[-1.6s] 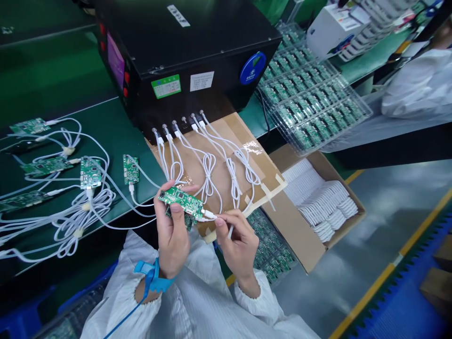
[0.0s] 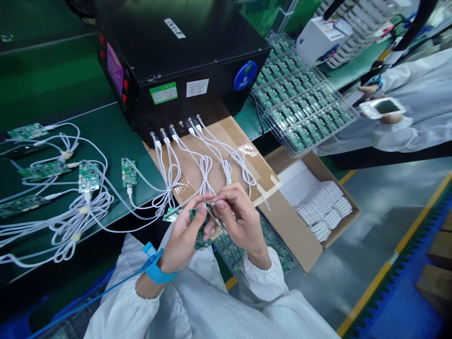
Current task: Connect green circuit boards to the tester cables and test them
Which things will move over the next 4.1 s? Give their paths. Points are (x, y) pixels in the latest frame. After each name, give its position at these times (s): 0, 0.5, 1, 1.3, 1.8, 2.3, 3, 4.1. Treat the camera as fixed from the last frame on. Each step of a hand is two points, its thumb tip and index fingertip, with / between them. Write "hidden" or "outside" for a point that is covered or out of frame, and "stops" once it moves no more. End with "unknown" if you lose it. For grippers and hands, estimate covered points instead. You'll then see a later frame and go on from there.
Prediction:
green circuit board: (214, 216) (212, 217) (196, 218) hidden hidden hidden hidden (185, 215)
green circuit board: (200, 235) (195, 231) (171, 221) (193, 205) (208, 196) (208, 196) (213, 197) (239, 199)
white tester cable: (227, 173) (225, 175) (231, 186) stops
left hand: (207, 203)/(214, 199) (211, 209)/(214, 204) (177, 214)/(178, 201) (193, 197)/(186, 188) (202, 185)/(199, 178) (204, 186)/(200, 179) (195, 186)/(209, 181) (240, 185)/(236, 179)
right hand: (218, 202)/(212, 202) (216, 210)/(210, 210) (195, 228)/(184, 220) (234, 218)/(232, 213) (233, 220)/(227, 213) (235, 219)/(229, 211) (263, 204)/(270, 204) (246, 181)/(243, 179)

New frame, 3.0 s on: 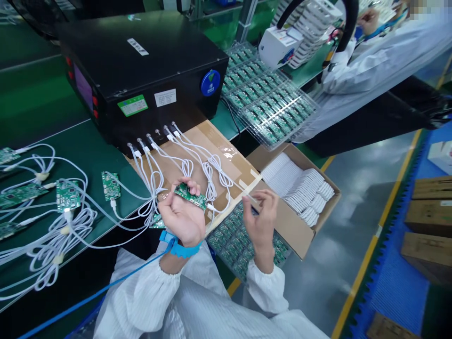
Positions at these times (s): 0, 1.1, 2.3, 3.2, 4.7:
green circuit board: (191, 196) (216, 195) (218, 193) (216, 192) (199, 204)
white tester cable: (220, 172) (219, 161) (220, 161) (222, 162) (213, 176)
left hand: (172, 188)/(186, 182) (214, 182)/(213, 177) (217, 182)/(213, 179) (213, 179)/(213, 178) outside
right hand: (243, 197)/(249, 196) (220, 178)/(220, 176) (220, 178)/(222, 178) (223, 185)/(226, 162) unknown

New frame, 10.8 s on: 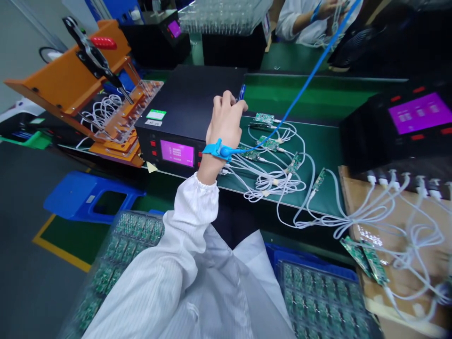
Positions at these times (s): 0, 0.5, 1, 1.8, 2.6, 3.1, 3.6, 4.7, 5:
left hand: (243, 126)/(255, 110) (235, 125)/(252, 112) (232, 122)/(248, 112) stops

